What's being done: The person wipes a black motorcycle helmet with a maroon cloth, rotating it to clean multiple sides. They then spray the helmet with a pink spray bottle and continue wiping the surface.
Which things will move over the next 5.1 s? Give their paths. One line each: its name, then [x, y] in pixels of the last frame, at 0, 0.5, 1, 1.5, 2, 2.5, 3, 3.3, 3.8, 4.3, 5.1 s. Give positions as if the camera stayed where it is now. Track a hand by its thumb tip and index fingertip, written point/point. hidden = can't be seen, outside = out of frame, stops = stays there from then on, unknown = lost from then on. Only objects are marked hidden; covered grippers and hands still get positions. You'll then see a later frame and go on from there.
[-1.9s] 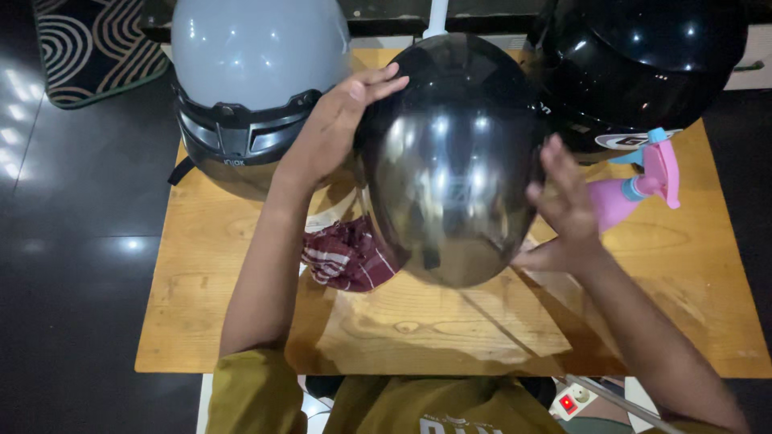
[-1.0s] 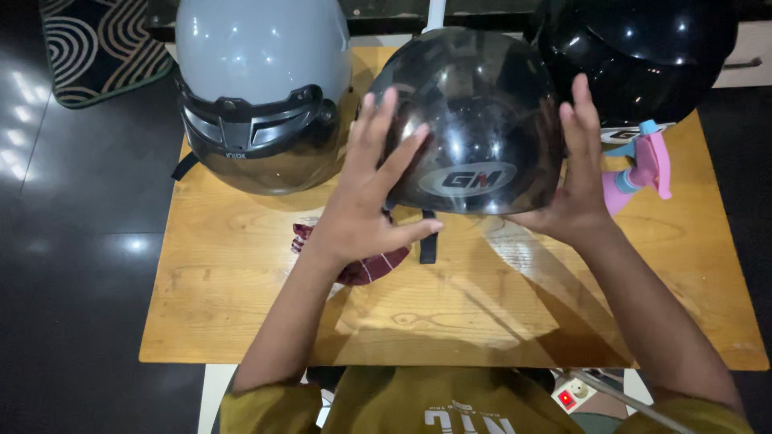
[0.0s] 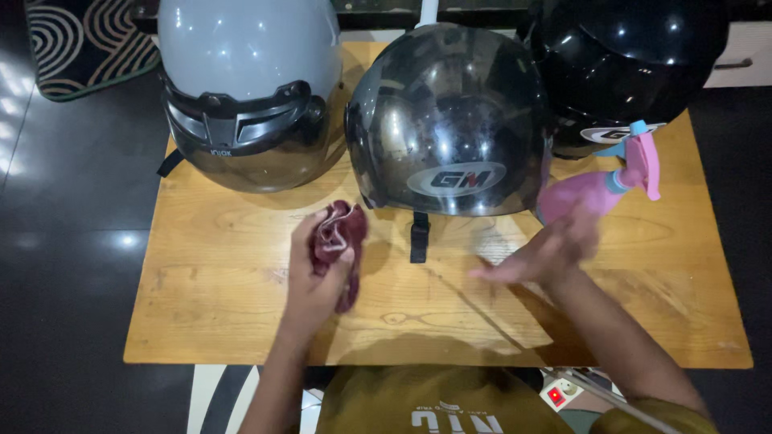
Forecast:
maroon cloth with white stripes: [339, 247] [501, 266] [626, 261] [671, 228] [570, 254] [319, 102] [301, 97] [296, 104] [284, 116] [411, 56] [553, 93]
pink spray bottle: [606, 187] [606, 187] [606, 187] [632, 175] [615, 199] [629, 191] [642, 165] [653, 174] [682, 167] [581, 180] [618, 151]
left hand: [345, 260]/[328, 223] [502, 340]/[485, 242] [559, 293]/[608, 248] [592, 275]/[655, 226] [491, 320]/[517, 224] [352, 155]/[269, 57] [348, 144]/[261, 53] [338, 141]/[254, 58] [326, 153]/[247, 74] [425, 132]/[372, 5] [520, 174]/[562, 103]
right hand: [467, 266]/[563, 224] [474, 285]/[496, 246] [590, 211]/[708, 178] [625, 162]/[628, 131] [616, 183]/[594, 147] [571, 152]/[552, 149] [541, 116]/[555, 130] [549, 152]/[546, 148] [630, 131]/[615, 128] [576, 148]/[575, 130] [493, 231]/[535, 103]

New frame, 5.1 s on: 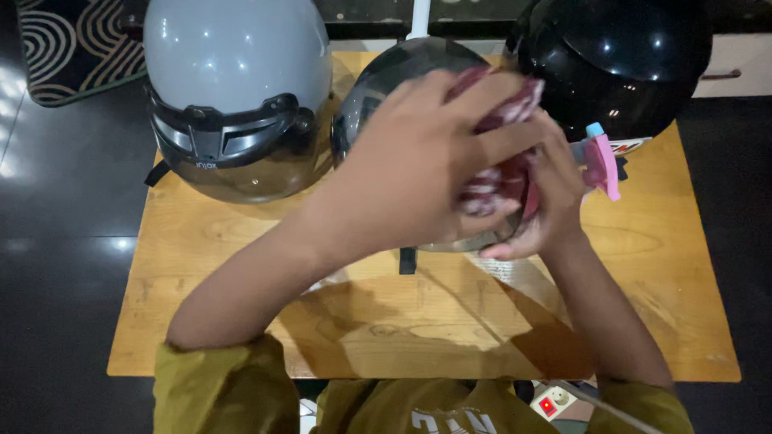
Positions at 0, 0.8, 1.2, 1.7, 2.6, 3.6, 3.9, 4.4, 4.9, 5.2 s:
black open-face GM helmet with tinted visor: [422, 133] [446, 137] [441, 136] [439, 134] [448, 138] [433, 135] [443, 137] stops
maroon cloth with white stripes: [497, 142] [407, 73] [388, 46] [380, 43] [370, 154] [494, 125] [319, 155] [437, 74] [345, 85] [340, 177]
left hand: [497, 196]/[534, 128] [439, 95]/[435, 9] [419, 52]/outside [402, 64]/[395, 7] [397, 195]/[406, 120] [504, 182]/[530, 118] [342, 172]/[334, 120] [450, 118]/[446, 43] [362, 104]/[344, 56] [366, 205]/[349, 154]
right hand: [476, 250]/[513, 123] [473, 232]/[509, 95] [476, 237]/[508, 93] [478, 242]/[508, 91] [483, 236]/[509, 96] [484, 238]/[504, 98] [483, 243]/[512, 91] [490, 237]/[536, 79] [488, 239]/[512, 98] [492, 238]/[514, 97]

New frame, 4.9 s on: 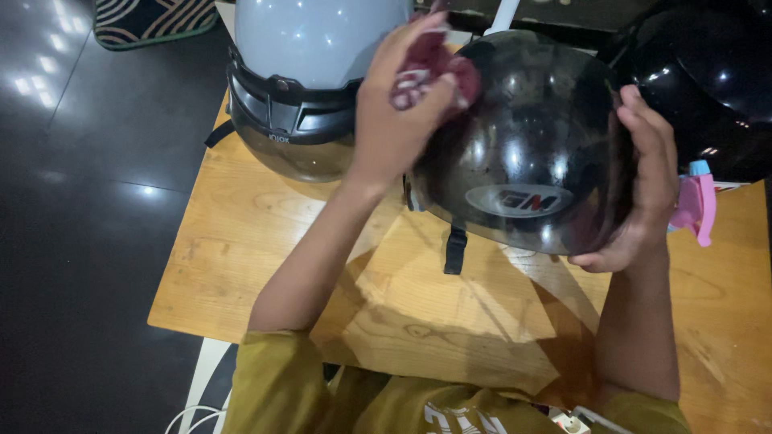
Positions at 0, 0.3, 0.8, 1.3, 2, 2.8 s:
maroon cloth with white stripes: [434, 70] [414, 168] [539, 200] [524, 174] [472, 94] [445, 74]
left hand: [447, 93]/[441, 39] [432, 201]/[433, 145] [526, 256]/[553, 213] [521, 251]/[551, 168] [514, 158]/[491, 42] [489, 127]/[477, 18]
right hand: [566, 258]/[623, 111] [571, 258]/[626, 109] [566, 256]/[628, 102] [538, 253]/[622, 104] [549, 250]/[673, 122] [534, 243]/[665, 107]

